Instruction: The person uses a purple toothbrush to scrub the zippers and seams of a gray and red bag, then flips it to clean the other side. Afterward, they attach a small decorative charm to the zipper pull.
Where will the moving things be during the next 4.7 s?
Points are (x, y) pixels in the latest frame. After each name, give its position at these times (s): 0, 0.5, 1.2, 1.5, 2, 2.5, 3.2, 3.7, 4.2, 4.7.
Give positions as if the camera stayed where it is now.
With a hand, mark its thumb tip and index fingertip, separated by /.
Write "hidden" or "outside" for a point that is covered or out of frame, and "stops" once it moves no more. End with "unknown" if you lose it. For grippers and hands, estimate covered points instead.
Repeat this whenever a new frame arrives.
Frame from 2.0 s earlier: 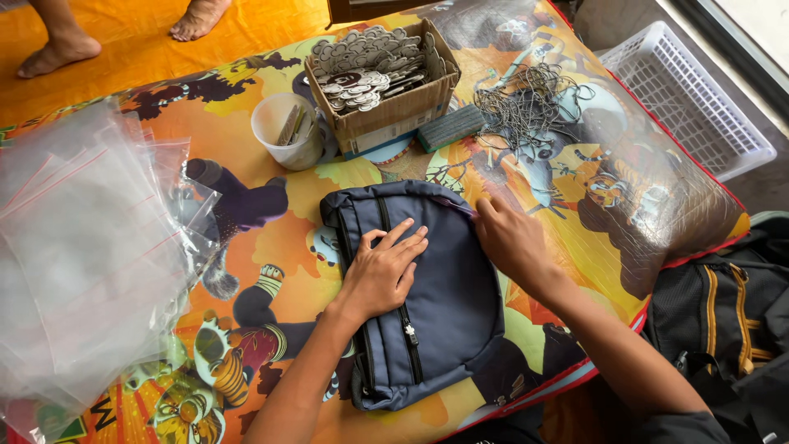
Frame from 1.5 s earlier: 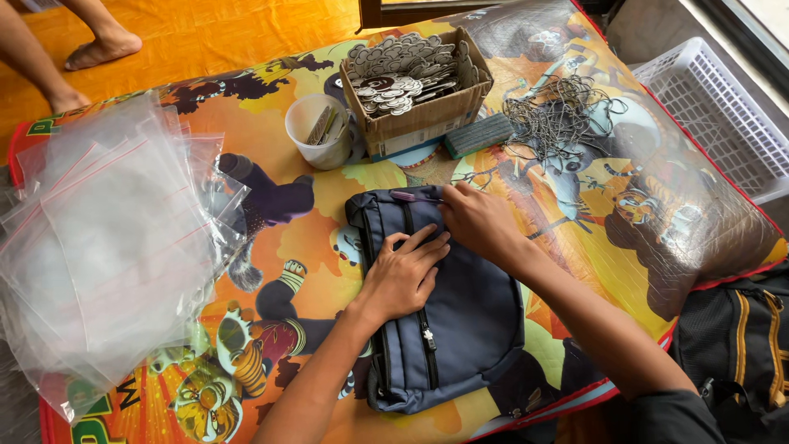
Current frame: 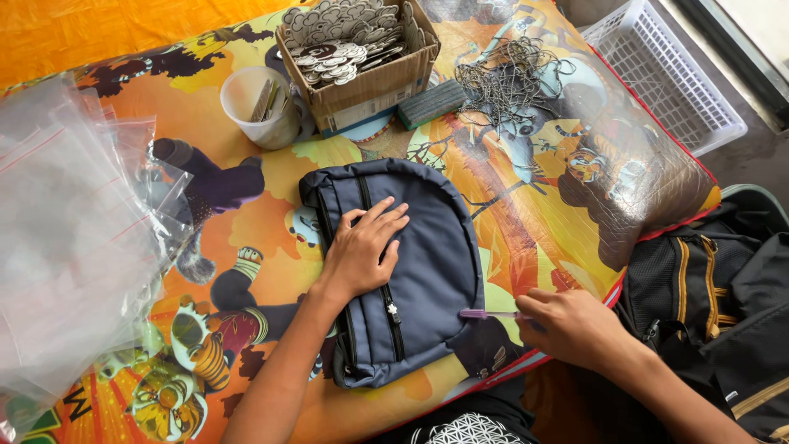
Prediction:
gray and red bag: (397, 273) (397, 273) (397, 273) (397, 273) (397, 273) (398, 264) (378, 253) (380, 253) (377, 263) (377, 263)
purple toothbrush: (507, 314) (432, 346) (497, 303) (481, 211) (353, 241) (329, 239) (412, 203) (471, 211) (366, 131) (369, 140)
left hand: (393, 244)/(407, 222) (393, 243)/(405, 221) (391, 245)/(405, 222) (392, 247)/(405, 224) (263, 200)/(275, 215) (254, 201)/(261, 219) (433, 291)/(436, 289) (472, 314)/(470, 303) (399, 246)/(400, 225) (395, 245)/(398, 223)
right hand: (521, 322)/(530, 317) (444, 349)/(457, 343) (516, 307)/(519, 298) (493, 224)/(499, 218) (361, 263)/(385, 257) (344, 247)/(371, 247) (420, 219)/(427, 217) (485, 221)/(481, 215) (387, 135)/(383, 131) (495, 122)/(519, 127)

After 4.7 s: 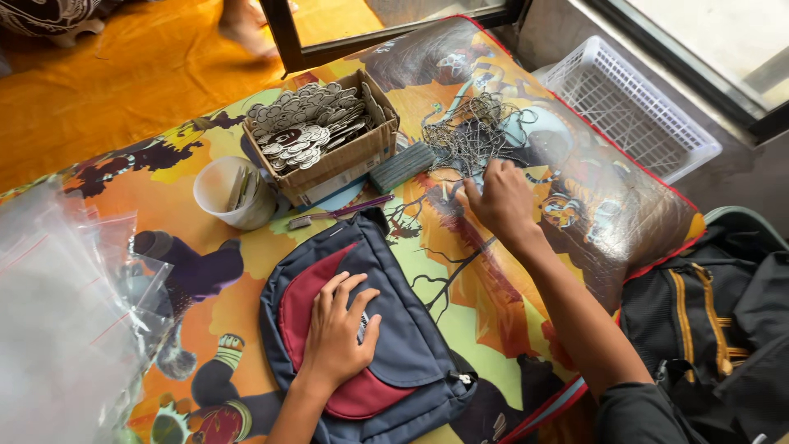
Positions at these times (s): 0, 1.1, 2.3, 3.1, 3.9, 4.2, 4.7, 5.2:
skull and crossbones charm tag: hidden hidden (297, 150) (424, 335) (426, 357) stops
left hand: (375, 318)/(376, 295) (327, 200)/(320, 172) (323, 284)/(330, 267) (411, 357)/(426, 313) (440, 383)/(415, 324) (439, 380)/(416, 328) stops
right hand: (465, 180)/(489, 182) (341, 134)/(344, 130) (321, 134)/(324, 137) (420, 343)/(418, 340) (462, 343)/(454, 323) (456, 337)/(452, 342) (445, 347)/(440, 345) (445, 347)/(437, 349)

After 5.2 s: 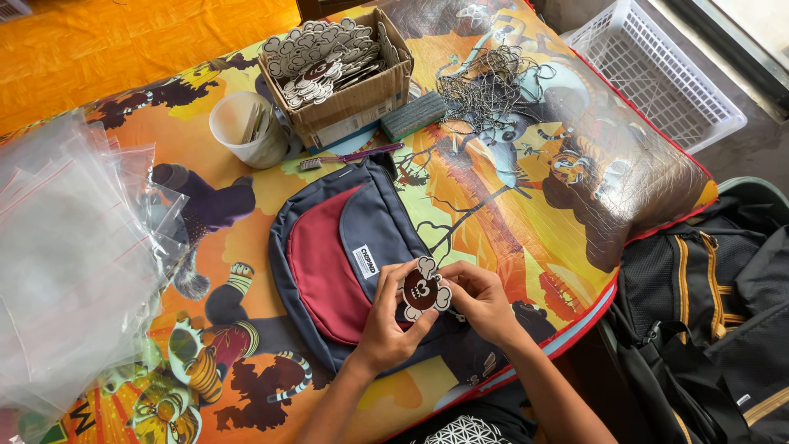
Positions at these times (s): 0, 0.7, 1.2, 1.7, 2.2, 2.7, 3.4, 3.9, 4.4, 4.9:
skull and crossbones charm tag: (422, 290) (426, 302) (413, 306) (399, 313) (407, 308) (398, 311) (413, 304) (414, 305) (410, 306) (419, 308)
small metal ball chain: (440, 275) (444, 282) (438, 279) (435, 290) (418, 305) (425, 301) (430, 299) (441, 302) (455, 307) (465, 305)
left hand: (432, 310)/(419, 263) (434, 323)/(420, 270) (422, 327)/(409, 275) (403, 333)/(398, 287) (423, 315)/(419, 309) (394, 312)/(391, 286) (429, 305)/(427, 303) (432, 297)/(431, 301) (453, 314)/(452, 319) (457, 324)/(456, 329)
right hand: (442, 281)/(435, 283) (455, 288)/(447, 283) (441, 284)/(443, 284) (440, 290)/(447, 290) (428, 310)/(422, 307) (434, 303)/(427, 294) (438, 302)/(437, 302) (441, 325)/(447, 307) (457, 296)/(461, 296) (469, 281)/(465, 288)

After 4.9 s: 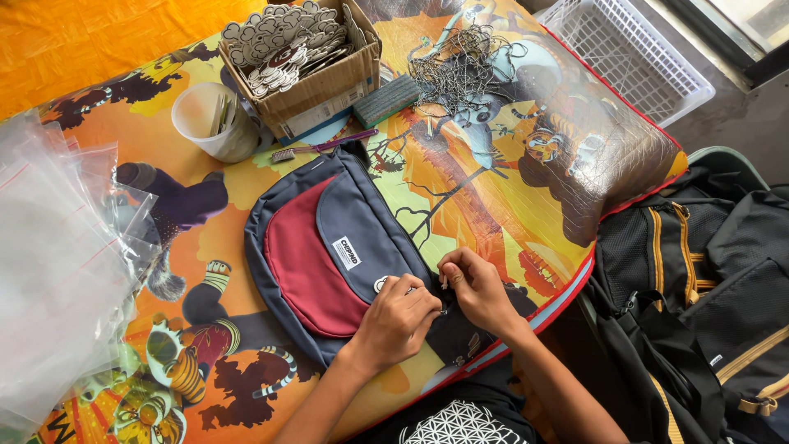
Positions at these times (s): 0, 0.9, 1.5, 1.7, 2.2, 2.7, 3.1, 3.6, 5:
skull and crossbones charm tag: (397, 294) hidden hidden hidden (412, 310) (411, 307) (413, 307) (414, 297) (414, 308)
left hand: (435, 307)/(434, 312) (432, 289)/(435, 292) (434, 286)/(434, 290) (437, 286)/(434, 290) (434, 289)/(435, 291) (435, 290)/(438, 288) (437, 289)/(441, 285) (434, 289)/(434, 287) (440, 283)/(430, 293)
right hand: (446, 264)/(443, 271) (456, 270)/(445, 274) (454, 269)/(443, 270) (449, 270)/(440, 271) (448, 269)/(440, 269) (445, 266)/(438, 267) (446, 267)/(439, 266) (447, 267)/(438, 267) (443, 297)/(450, 287)

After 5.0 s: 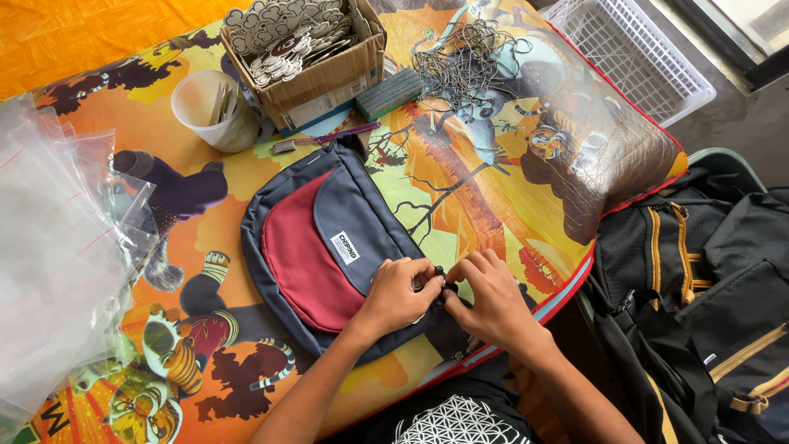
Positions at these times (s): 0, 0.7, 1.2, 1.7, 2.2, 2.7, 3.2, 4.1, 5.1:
small metal ball chain: (444, 282) (445, 283) (438, 282) (432, 281) (425, 280) (428, 283) (433, 287) (429, 289) hidden
left hand: (442, 278)/(432, 288) (437, 276)/(437, 288) (420, 260)/(436, 271) (415, 259)/(434, 257) (415, 277)/(425, 276) (426, 287)/(425, 290) (429, 289)/(430, 292) (428, 292)/(428, 295) (433, 298)/(426, 299)
right hand: (445, 293)/(452, 283) (452, 291)/(455, 297) (419, 297)/(421, 291) (415, 297)/(421, 293) (432, 279)/(433, 282) (441, 280)/(429, 279) (438, 283)/(430, 280) (436, 288)/(432, 288) (434, 291)/(427, 297)

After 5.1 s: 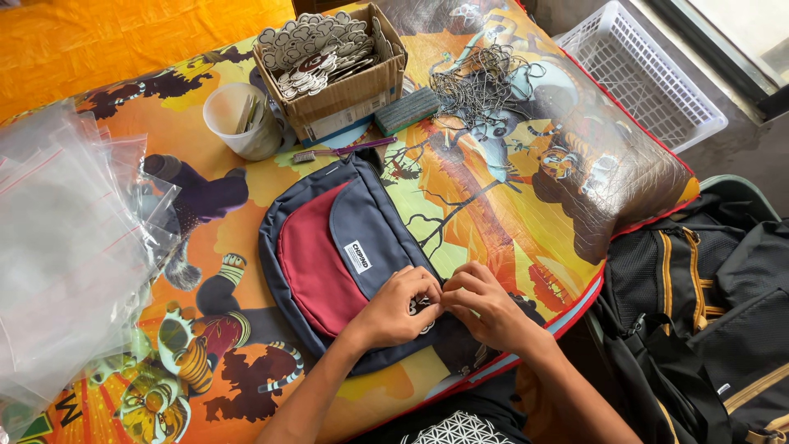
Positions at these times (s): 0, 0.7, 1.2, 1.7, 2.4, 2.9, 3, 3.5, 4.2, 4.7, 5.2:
skull and crossbones charm tag: (420, 313) (422, 313) (421, 318) (419, 315) (421, 316) (421, 316) (422, 316) (420, 315) (421, 316) (422, 313) (399, 301)
left hand: (443, 308)/(436, 309) (441, 303)/(435, 303) (441, 294)/(439, 301) stops
right hand: (444, 301)/(437, 307) (444, 294)/(451, 298) (444, 291)/(446, 294) (444, 297)/(445, 300) (447, 293)/(456, 299) (441, 292)/(448, 303) (443, 291)/(447, 302) (444, 286)/(452, 305) (443, 295)/(446, 297) (445, 290)/(443, 297) (448, 295)/(450, 296)

